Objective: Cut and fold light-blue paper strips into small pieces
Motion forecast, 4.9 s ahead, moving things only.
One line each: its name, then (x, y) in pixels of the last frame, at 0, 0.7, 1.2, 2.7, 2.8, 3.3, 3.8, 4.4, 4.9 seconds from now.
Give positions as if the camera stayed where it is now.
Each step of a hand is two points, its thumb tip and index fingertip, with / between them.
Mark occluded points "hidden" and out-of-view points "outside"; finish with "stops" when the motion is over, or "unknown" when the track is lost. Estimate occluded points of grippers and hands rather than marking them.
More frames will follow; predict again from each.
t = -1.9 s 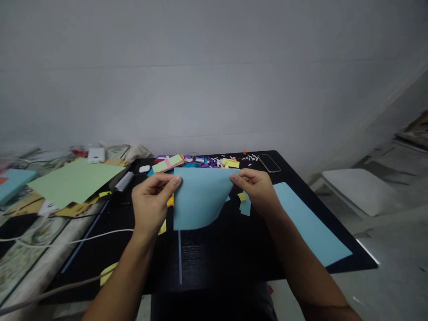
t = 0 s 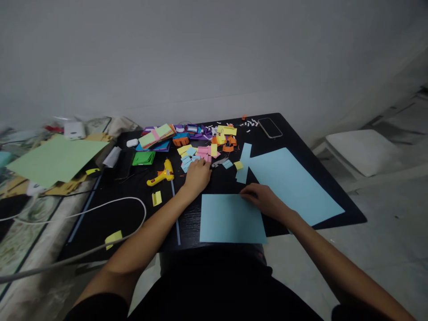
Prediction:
light-blue paper sheet: (231, 218) (216, 211) (215, 211) (215, 212) (214, 212) (218, 212) stops
left hand: (209, 171)/(209, 167) (207, 208)/(213, 196) (206, 207)/(211, 196) (198, 209)/(197, 196) (199, 209)/(197, 197) (199, 211)/(205, 195) (201, 214)/(209, 196) (201, 214)/(209, 196) (198, 212)/(206, 198)
right hand: (244, 194)/(239, 195) (223, 207)/(214, 200) (224, 208)/(211, 195) (210, 205)/(202, 195) (217, 202)/(210, 193) (237, 198)/(229, 191) (209, 191)/(210, 192) (230, 185)/(231, 188) (236, 185)/(236, 188)

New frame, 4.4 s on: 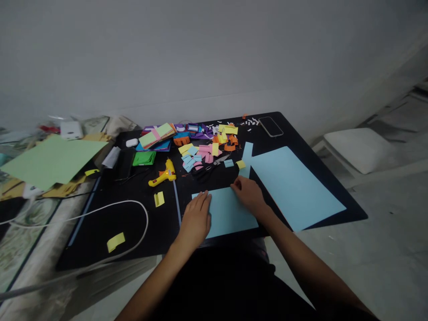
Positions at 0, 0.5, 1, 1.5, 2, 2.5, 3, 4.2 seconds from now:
light-blue paper sheet: (223, 212) (221, 214) (221, 217) (220, 216) stops
left hand: (204, 214)/(212, 196) (201, 212)/(209, 198) (220, 192)/(216, 196) (209, 191)/(205, 197) (192, 193)/(188, 201) (187, 193)/(184, 203) (200, 201)/(195, 207) (200, 201)/(195, 208)
right hand: (233, 184)/(234, 187) (239, 185)/(239, 187) (225, 199)/(224, 192) (223, 200)/(223, 195) (222, 200)/(224, 198) (223, 200)/(222, 198) (206, 192)/(209, 195) (235, 237)/(231, 222)

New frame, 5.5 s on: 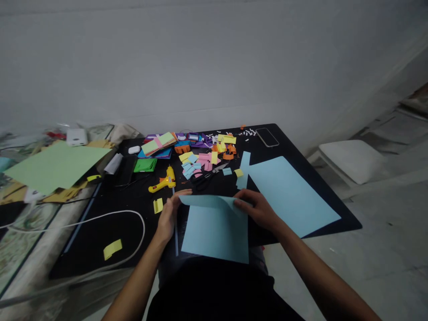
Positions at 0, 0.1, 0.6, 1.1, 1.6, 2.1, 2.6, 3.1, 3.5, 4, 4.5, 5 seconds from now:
light-blue paper sheet: (216, 226) (216, 217) (218, 208) (214, 203) (216, 204) (221, 202) (217, 236) (216, 222) (212, 221) (216, 221) stops
left hand: (171, 198)/(189, 197) (192, 205)/(195, 196) (199, 203)/(194, 202) (189, 196)/(175, 185) (192, 205)/(190, 196) (193, 208)/(194, 206) (203, 214)/(205, 216) (193, 201)/(193, 198) (209, 218)/(210, 203) (209, 217)/(209, 203) stops
right hand: (233, 200)/(234, 204) (237, 189)/(238, 196) (234, 177)/(232, 183) (236, 193)/(232, 191) (240, 197)/(243, 190) (241, 196)/(240, 188) (217, 214)/(214, 216) (236, 194)/(234, 193) (213, 212)/(206, 204) (235, 207)/(231, 198) (209, 198)/(211, 198) (222, 195)/(224, 197)

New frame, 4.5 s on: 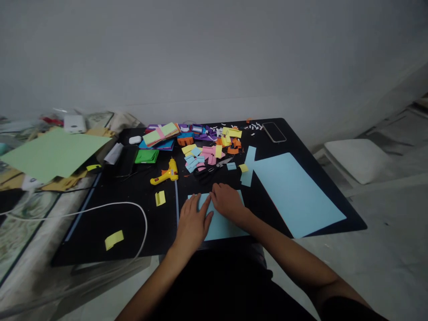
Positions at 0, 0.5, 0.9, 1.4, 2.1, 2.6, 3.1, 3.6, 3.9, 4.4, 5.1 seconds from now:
left hand: (210, 211)/(210, 196) (210, 211)/(209, 197) (210, 212)/(209, 197) (209, 212)/(209, 197) (210, 211)/(209, 197) (210, 211)/(209, 197) (209, 211)/(207, 196) (206, 211)/(195, 195) (205, 212)/(195, 195) (207, 224)/(195, 196) (204, 228)/(197, 199)
right hand: (212, 192)/(213, 192) (225, 190)/(226, 192) (241, 188)/(243, 192) (248, 175)/(250, 179) (267, 140)/(279, 134) (221, 196)/(217, 192) (216, 206)/(210, 197) (226, 205)/(221, 197) (226, 210)/(221, 197) (230, 237)/(220, 200) (228, 225)/(221, 201)

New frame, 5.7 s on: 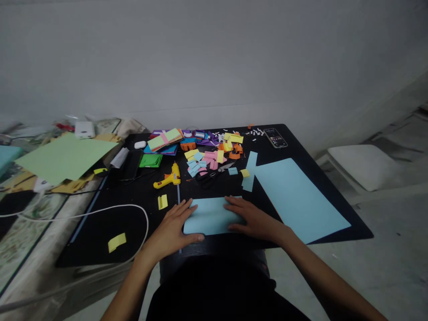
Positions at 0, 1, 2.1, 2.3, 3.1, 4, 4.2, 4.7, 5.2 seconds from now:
light-blue paper sheet: (214, 217) (214, 216) (215, 211) (215, 206) (212, 209) (208, 208) (208, 205) (212, 211) (214, 211)
left hand: (201, 236)/(199, 206) (201, 236)/(197, 208) (192, 221)/(198, 216) (191, 213)/(195, 212) (179, 204)/(177, 216) (175, 207)/(178, 197) (177, 199)/(179, 190) (190, 204)/(184, 198) (194, 210)/(189, 197)
right hand: (229, 230)/(221, 206) (229, 225)/(222, 206) (228, 215)/(225, 211) (233, 207)/(227, 204) (258, 196)/(252, 198) (219, 194)/(218, 184) (220, 194)/(219, 185) (232, 188)/(233, 192) (239, 200)/(239, 192)

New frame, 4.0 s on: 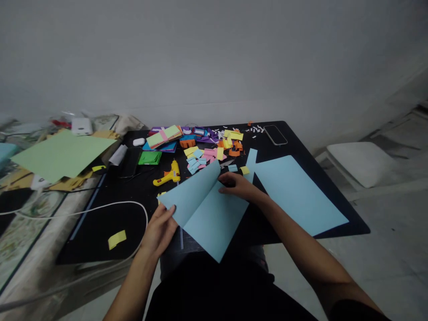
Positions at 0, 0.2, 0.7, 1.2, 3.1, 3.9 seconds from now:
light-blue paper sheet: (208, 205) (208, 202) (212, 208) (214, 208) (230, 229) (220, 259)
left hand: (175, 205)/(177, 194) (176, 196)/(179, 187) (190, 202)/(183, 195) (194, 207)/(189, 194) (201, 208)/(198, 199) (203, 202)/(202, 208)
right hand: (219, 192)/(217, 181) (220, 191)/(219, 182) (232, 186)/(233, 190) (239, 197)/(239, 189) (214, 208)/(210, 217) (212, 208)/(208, 209)

